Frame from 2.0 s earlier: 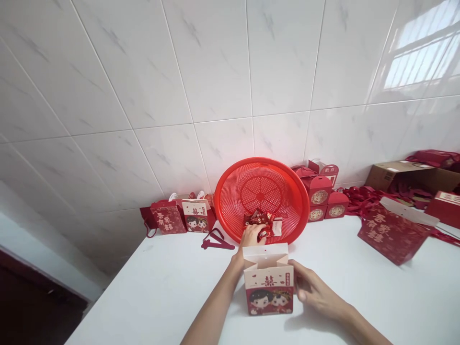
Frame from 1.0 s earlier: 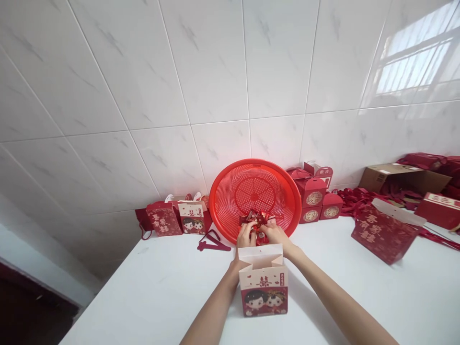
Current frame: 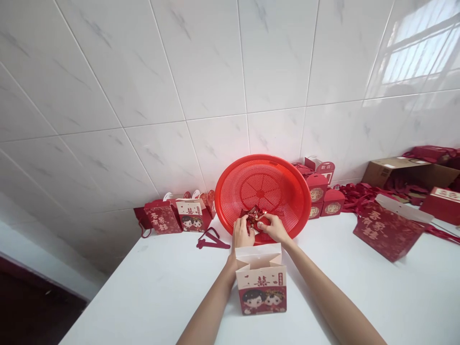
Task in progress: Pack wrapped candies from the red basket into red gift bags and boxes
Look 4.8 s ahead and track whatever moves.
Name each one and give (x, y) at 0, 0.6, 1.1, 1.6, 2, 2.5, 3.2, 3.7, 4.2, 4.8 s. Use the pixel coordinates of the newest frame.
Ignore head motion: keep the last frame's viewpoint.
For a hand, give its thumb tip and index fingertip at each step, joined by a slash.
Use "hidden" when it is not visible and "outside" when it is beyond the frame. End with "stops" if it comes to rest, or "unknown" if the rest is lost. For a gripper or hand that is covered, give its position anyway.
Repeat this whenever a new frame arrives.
red plastic basket: (263, 198) (267, 198) (264, 198) (264, 198) (264, 198) (258, 195) (259, 196) (260, 216) (258, 224) (260, 224)
left hand: (248, 230)/(250, 216) (249, 223)/(249, 214) (254, 221)/(253, 216) (252, 218)/(251, 214) (242, 218)/(243, 212) (237, 217)/(242, 214) (242, 219)/(248, 219) (257, 246)/(262, 236) (250, 248)/(259, 247) (247, 221)/(250, 218)
right hand: (258, 224)/(257, 220) (256, 221)/(255, 220) (255, 221)/(256, 222) (257, 219)/(255, 219) (271, 211)/(267, 208) (290, 195)/(288, 190) (282, 221)/(284, 225) (295, 235)/(296, 243) (300, 234)/(302, 231) (261, 217)/(264, 206)

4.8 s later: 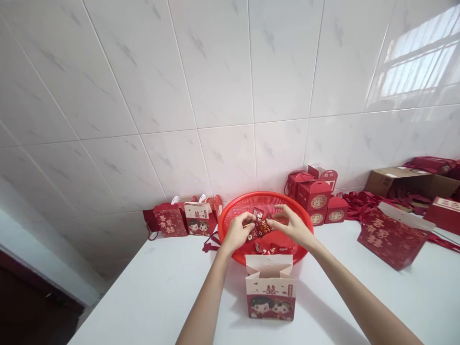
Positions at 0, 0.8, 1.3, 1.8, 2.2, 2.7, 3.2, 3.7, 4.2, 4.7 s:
dark red candy packets: (258, 218) (254, 221) (259, 221) (279, 228) (280, 229) (277, 223) (277, 223) (270, 218) (273, 229) (274, 228)
left hand: (254, 225)/(256, 222) (251, 219)/(253, 214) (256, 221)/(257, 213) (257, 222)/(255, 220) (254, 220)/(260, 221) (258, 222)/(258, 217) (258, 225)/(262, 225) (271, 228)/(262, 240) (268, 228)/(265, 236) (268, 225)/(270, 230)
right hand: (268, 221)/(271, 211) (269, 227)/(271, 227) (265, 226)/(266, 227) (273, 215)/(277, 222) (272, 216)/(275, 221) (271, 225)/(271, 219) (272, 224)/(273, 221) (272, 228)/(260, 220) (272, 216)/(272, 220) (276, 214)/(279, 223)

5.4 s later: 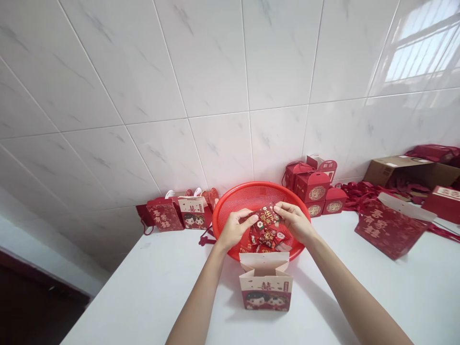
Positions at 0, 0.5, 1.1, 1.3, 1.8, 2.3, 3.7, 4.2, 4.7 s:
dark red candy packets: (267, 217) (266, 215) (267, 216) (266, 216) (267, 217) (280, 215) (277, 212) stops
dark candy with gold lettering: (267, 236) (267, 236) (267, 236) (267, 236) (267, 236) (267, 236) hidden (244, 219) (244, 219)
left hand: (260, 216)/(262, 220) (264, 221)/(264, 224) (265, 223)/(262, 231) (265, 222)/(263, 228) (264, 224)/(266, 222) (256, 220)/(258, 211) unknown

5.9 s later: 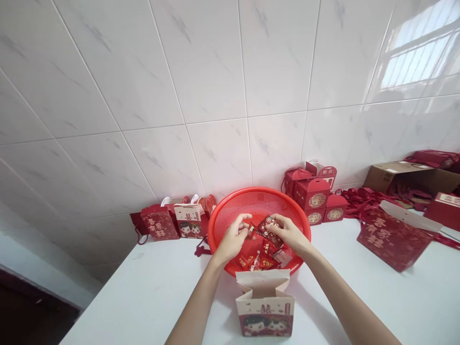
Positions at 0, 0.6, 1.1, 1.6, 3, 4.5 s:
red plastic basket: (259, 231) (259, 231) (256, 231) (256, 225) (240, 199) (248, 197)
dark red candy packets: (271, 229) (270, 233) (272, 226) (273, 229) (275, 243) (263, 247)
left hand: (248, 228)/(252, 218) (260, 234)/(260, 225) (265, 269)/(272, 264) (267, 267)/(274, 263) (254, 218)/(256, 217) (259, 238)/(261, 238)
right hand: (264, 225)/(267, 225) (263, 228)/(265, 229) (267, 218)/(269, 219) (269, 220)/(272, 220) (270, 233)/(270, 233) (263, 243)/(260, 237)

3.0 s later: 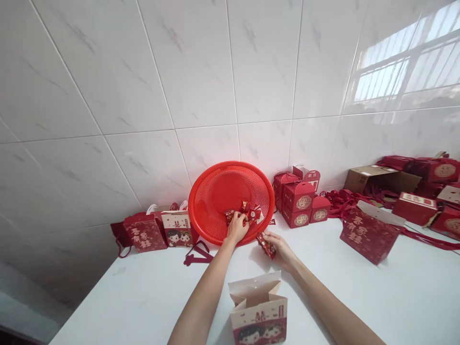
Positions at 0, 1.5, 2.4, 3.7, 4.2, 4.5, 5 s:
dark red candy packets: (267, 245) (254, 250) (255, 251) (256, 245) (257, 243) (256, 243) (257, 248)
left hand: (246, 222)/(248, 221) (251, 241)/(252, 242) (252, 245)/(250, 245) (245, 239)/(246, 242) (254, 246)/(254, 242) (251, 243)/(251, 244) (254, 247)/(251, 241)
right hand: (262, 236)/(261, 236) (254, 246)/(252, 241) (254, 249)/(252, 244) (254, 250)/(255, 241) (255, 249)/(256, 239) (255, 247)/(255, 240) (257, 244)/(254, 239)

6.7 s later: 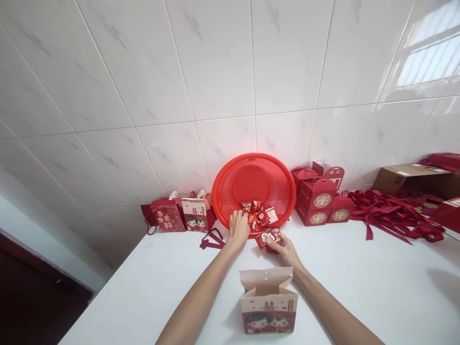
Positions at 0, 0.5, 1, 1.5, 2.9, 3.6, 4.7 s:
dark red candy packets: (270, 239) (270, 239) (272, 238) (270, 242) (284, 254) (279, 262) (280, 252)
orange-red wrapped candy: (250, 219) (252, 221) (264, 279) hidden hidden hidden hidden
left hand: (244, 221)/(251, 218) (245, 215)/(248, 215) (266, 269)/(271, 266) (257, 280)/(265, 286) (261, 290)/(267, 275) (263, 289)/(266, 285) (264, 269)/(267, 280)
right hand: (266, 239)/(266, 232) (266, 239)/(266, 235) (266, 242)/(267, 236) (266, 244)/(268, 239) (278, 271)/(274, 258) (273, 276)/(272, 270) (278, 265)/(274, 259)

